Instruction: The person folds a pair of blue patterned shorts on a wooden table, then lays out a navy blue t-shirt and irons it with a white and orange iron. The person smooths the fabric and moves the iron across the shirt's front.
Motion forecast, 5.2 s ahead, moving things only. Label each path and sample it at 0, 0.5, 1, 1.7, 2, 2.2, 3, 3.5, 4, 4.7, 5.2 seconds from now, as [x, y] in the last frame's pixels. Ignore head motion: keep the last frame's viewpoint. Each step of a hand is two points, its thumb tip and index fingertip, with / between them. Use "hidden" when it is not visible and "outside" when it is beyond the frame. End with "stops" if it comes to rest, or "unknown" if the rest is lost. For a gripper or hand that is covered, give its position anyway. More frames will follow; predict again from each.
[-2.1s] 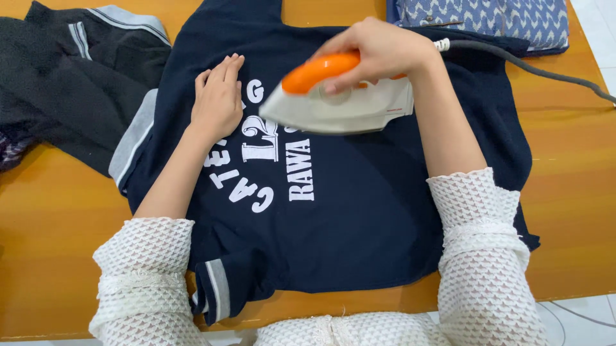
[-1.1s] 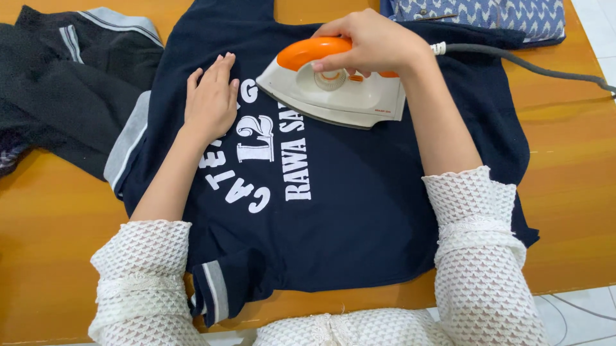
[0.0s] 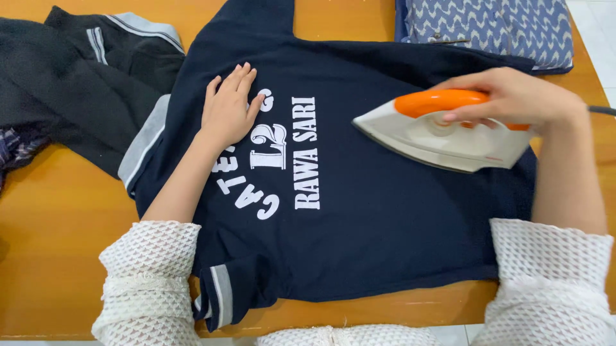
white and orange iron: [445, 132] [491, 135] [413, 121] [350, 105] [351, 127] [349, 119] [363, 107] [373, 95] [380, 94] [440, 124] [473, 122]
left hand: [261, 95]/[254, 70] [282, 105]/[261, 71] [268, 101]/[261, 74] [241, 101]/[251, 74] [242, 102]/[250, 74] [240, 102]/[250, 74] [246, 102]/[251, 74] [246, 101]/[251, 73] [267, 97]/[254, 74] stops
right hand: [440, 120]/[424, 101] [495, 122]/[482, 107] [406, 111]/[387, 96] [334, 84]/[338, 81] [340, 121]/[324, 102] [337, 110]/[326, 97] [350, 92]/[343, 76] [356, 73]/[371, 73] [370, 72]/[364, 48] [436, 113]/[415, 86] [474, 102]/[461, 81]

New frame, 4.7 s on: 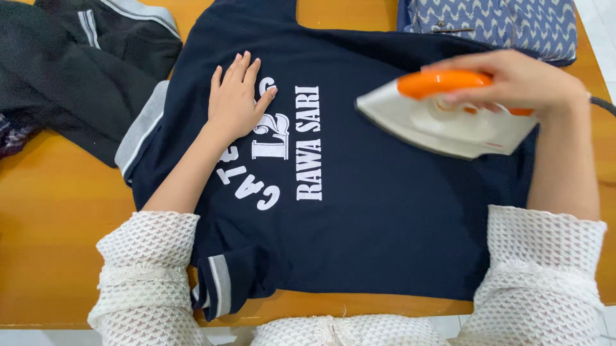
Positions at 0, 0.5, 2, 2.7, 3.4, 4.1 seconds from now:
white and orange iron: [449, 112] [482, 111] [343, 88] [326, 79] [327, 72] [353, 91]
left hand: [273, 87]/[257, 59] [273, 87]/[257, 58] [220, 87]/[233, 59] [220, 86]/[232, 51] [220, 83]/[233, 52] [226, 84]/[236, 54]
right hand: [445, 101]/[423, 74] [484, 90]/[472, 69] [324, 71]/[312, 48] [308, 55]/[309, 45] [312, 48]/[310, 37] [342, 76]/[337, 61]

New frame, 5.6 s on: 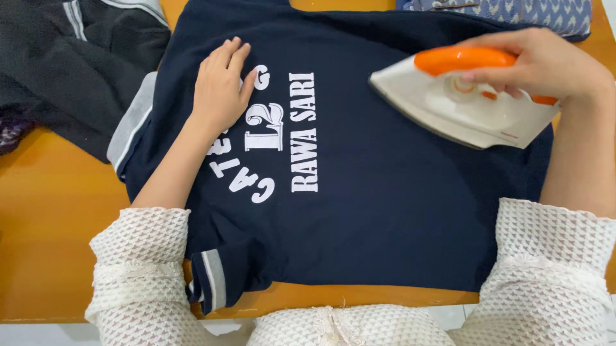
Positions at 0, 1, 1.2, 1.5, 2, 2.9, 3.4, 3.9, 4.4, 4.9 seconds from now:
white and orange iron: [464, 97] [464, 115] [459, 107] [456, 98] [449, 100] [449, 120] [439, 114] [437, 111] [437, 119] [439, 138]
left hand: [254, 71]/[247, 46] [289, 98]/[287, 65] stops
right hand: [459, 79]/[453, 63] [473, 113]/[443, 83] [465, 100]/[445, 75] [455, 82]/[448, 61] [448, 80]/[441, 60] [461, 119]/[430, 87] [441, 106]/[422, 80] [438, 98]/[422, 71] [443, 116]/[420, 88] [461, 145]/[423, 116]

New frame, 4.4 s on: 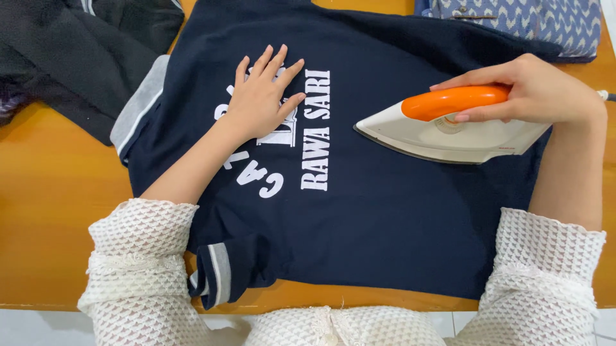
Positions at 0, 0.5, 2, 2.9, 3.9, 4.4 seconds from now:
white and orange iron: [452, 124] [453, 143] [421, 150] [408, 150] [414, 157] [407, 141]
left hand: [303, 95]/[301, 62] [302, 94]/[301, 62] [301, 96]/[295, 61] [301, 93]/[293, 59] [278, 72]/[274, 46] [277, 75]/[273, 48]
right hand: [459, 121]/[437, 92] [475, 151]/[437, 120] [426, 150]/[400, 120] [409, 150]/[385, 114] [421, 163]/[391, 136] [401, 136]/[383, 101]

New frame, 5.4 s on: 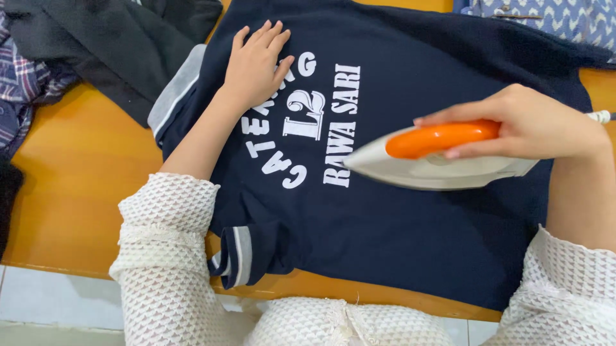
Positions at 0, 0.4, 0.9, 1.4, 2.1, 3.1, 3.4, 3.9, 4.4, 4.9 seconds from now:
white and orange iron: [441, 154] [408, 142] [477, 139] [552, 172] [519, 167] [388, 188] [423, 182] [515, 183] [528, 174] [476, 181]
right hand: [449, 159]/[417, 126] [408, 142]/[380, 113] [490, 142]/[459, 109] [587, 187]/[542, 144] [533, 170]/[505, 129] [389, 216]/[360, 178] [425, 195]/[398, 157] [529, 188]/[509, 144] [543, 173]/[526, 131] [490, 185]/[464, 145]

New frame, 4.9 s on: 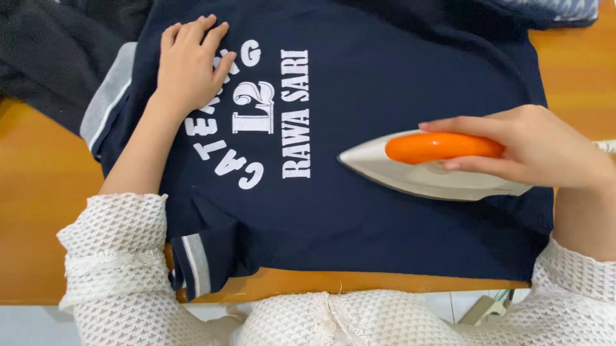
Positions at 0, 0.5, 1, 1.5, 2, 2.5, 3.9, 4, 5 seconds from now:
white and orange iron: [438, 164] [374, 172] [386, 170] [451, 158] [457, 174] [450, 178] [384, 164] [391, 181] [497, 145]
right hand: [452, 167]/[424, 128] [372, 182]/[349, 140] [388, 183]/[364, 139] [454, 154]/[438, 119] [472, 189]/[439, 148] [475, 205]/[434, 164] [385, 171]/[365, 127] [400, 206]/[364, 170] [508, 140]/[496, 104]

